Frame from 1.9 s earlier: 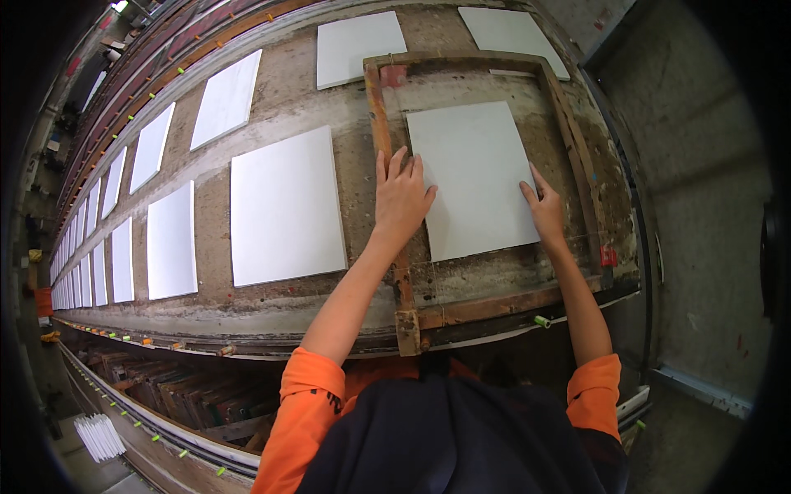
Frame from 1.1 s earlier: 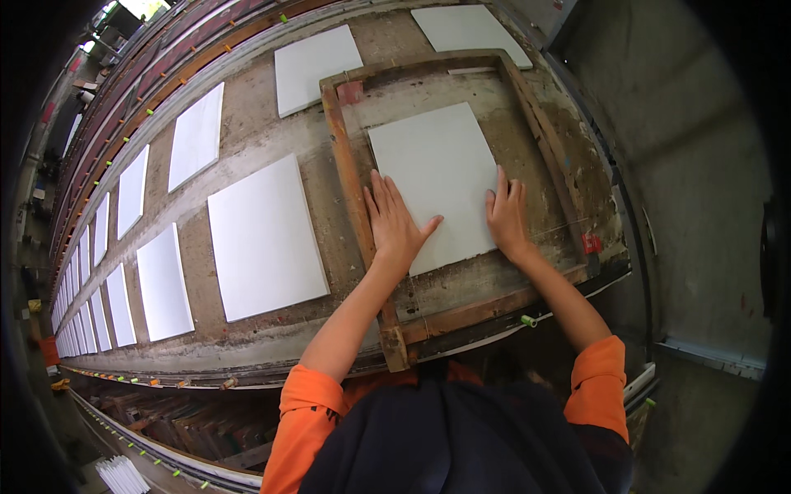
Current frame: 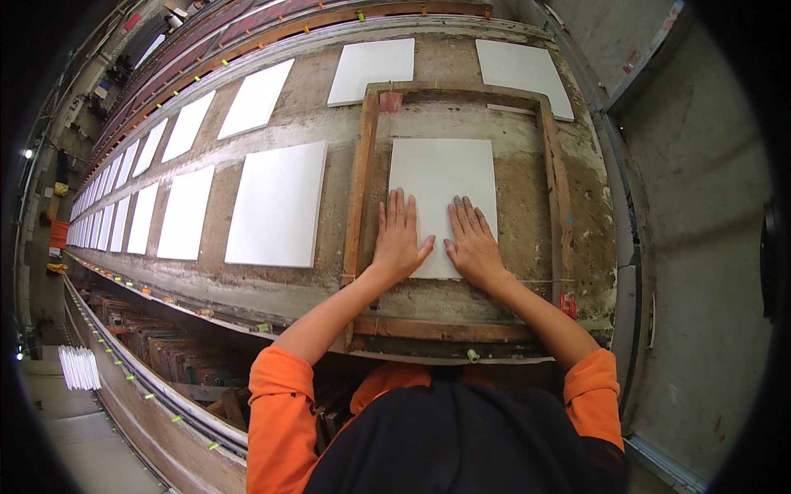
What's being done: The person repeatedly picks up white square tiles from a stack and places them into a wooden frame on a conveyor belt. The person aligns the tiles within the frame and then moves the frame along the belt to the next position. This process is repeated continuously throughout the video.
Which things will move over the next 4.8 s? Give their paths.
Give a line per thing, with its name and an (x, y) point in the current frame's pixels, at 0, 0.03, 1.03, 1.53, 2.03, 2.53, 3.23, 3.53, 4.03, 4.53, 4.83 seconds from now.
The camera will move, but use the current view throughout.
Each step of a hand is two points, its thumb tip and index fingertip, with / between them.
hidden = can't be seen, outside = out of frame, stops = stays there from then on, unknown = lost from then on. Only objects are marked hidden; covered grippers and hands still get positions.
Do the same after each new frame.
wooden frame: (460, 207) (460, 207) (460, 207) (460, 207) (460, 207) (460, 207) (472, 205) (499, 167) (649, 314) (615, 479) outside
left hand: (433, 236)/(411, 197) (434, 235)/(412, 196) (433, 190)/(401, 161) (448, 259)/(425, 211) (448, 187)/(435, 151) (453, 183)/(445, 146) (376, 191)/(352, 161) (384, 125)/(359, 87) (559, 204)/(562, 125) (639, 360)/(679, 322) (603, 468)/(645, 446)
right hand: (450, 238)/(456, 205) (450, 238)/(455, 205) (460, 180)/(488, 156) (455, 256)/(471, 217) (459, 180)/(473, 149) (460, 173)/(470, 146) (564, 216)/(594, 196) (622, 222)/(642, 192) (672, 420)/(709, 402) outside outside

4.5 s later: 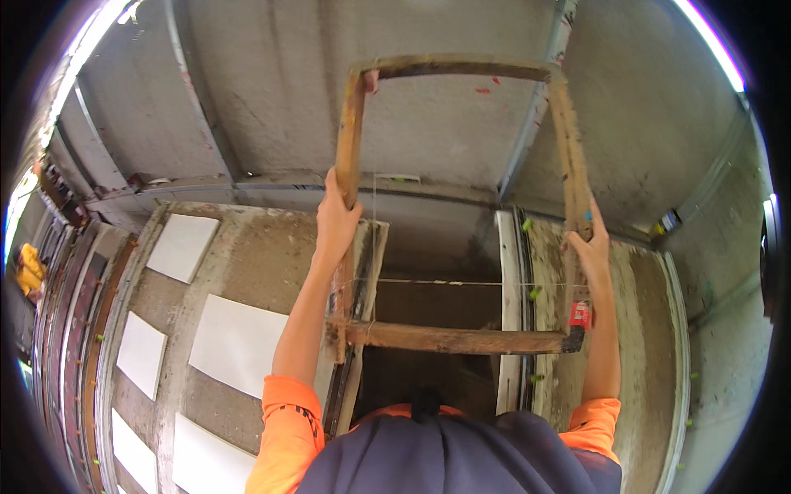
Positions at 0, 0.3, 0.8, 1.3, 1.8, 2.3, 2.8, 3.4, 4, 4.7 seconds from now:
wooden frame: (460, 200) (549, 247) (590, 271) (587, 265) (598, 288) (585, 305) (583, 311) (583, 310) (594, 316) (594, 316)
left hand: (358, 202)/(331, 167) (465, 215)/(450, 176) (546, 209)/(551, 180) (563, 212)/(575, 197) (583, 227)/(596, 215) (571, 246)/(587, 235) (570, 248)/(588, 242) (565, 252)/(577, 254) (592, 327)/(606, 319) outside
right hand: (571, 233)/(584, 192) (636, 309)/(658, 274) (626, 346)/(649, 337) (617, 336)/(636, 343) (621, 363)/(638, 373) (594, 372)/(610, 384) (580, 382)/(604, 389) (576, 385)/(602, 390) (564, 382)/(583, 391) outside

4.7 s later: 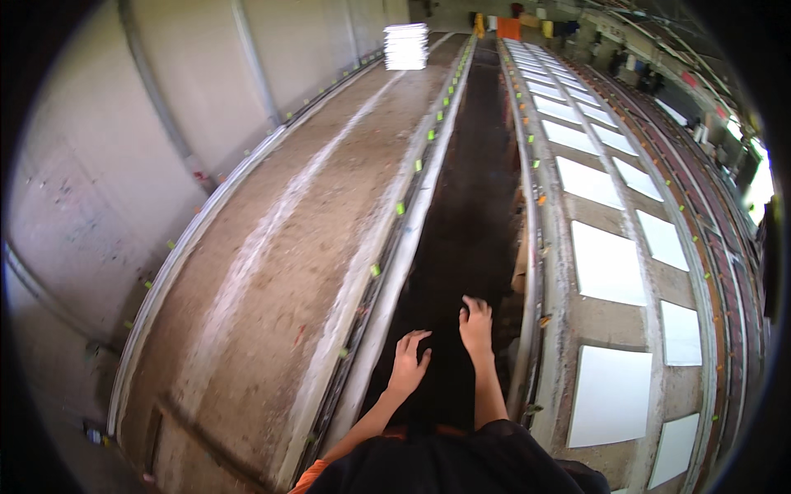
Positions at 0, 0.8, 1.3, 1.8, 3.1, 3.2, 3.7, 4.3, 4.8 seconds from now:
left hand: (428, 351)/(429, 333) (467, 184)/(468, 179) (472, 148)/(473, 148) (468, 102)/(468, 100) (436, 58)/(434, 57) (433, 57)/(431, 56) (410, 31)/(401, 33) (407, 26)/(399, 27) (421, 29)/(414, 29)
right hand: (464, 310)/(466, 297) (500, 192)/(499, 188) (494, 154)/(495, 158) (486, 124)/(487, 126) (458, 49)/(455, 48) (453, 44)/(449, 43) (416, 26)/(413, 25) (414, 24)/(412, 23) (420, 27)/(417, 21)

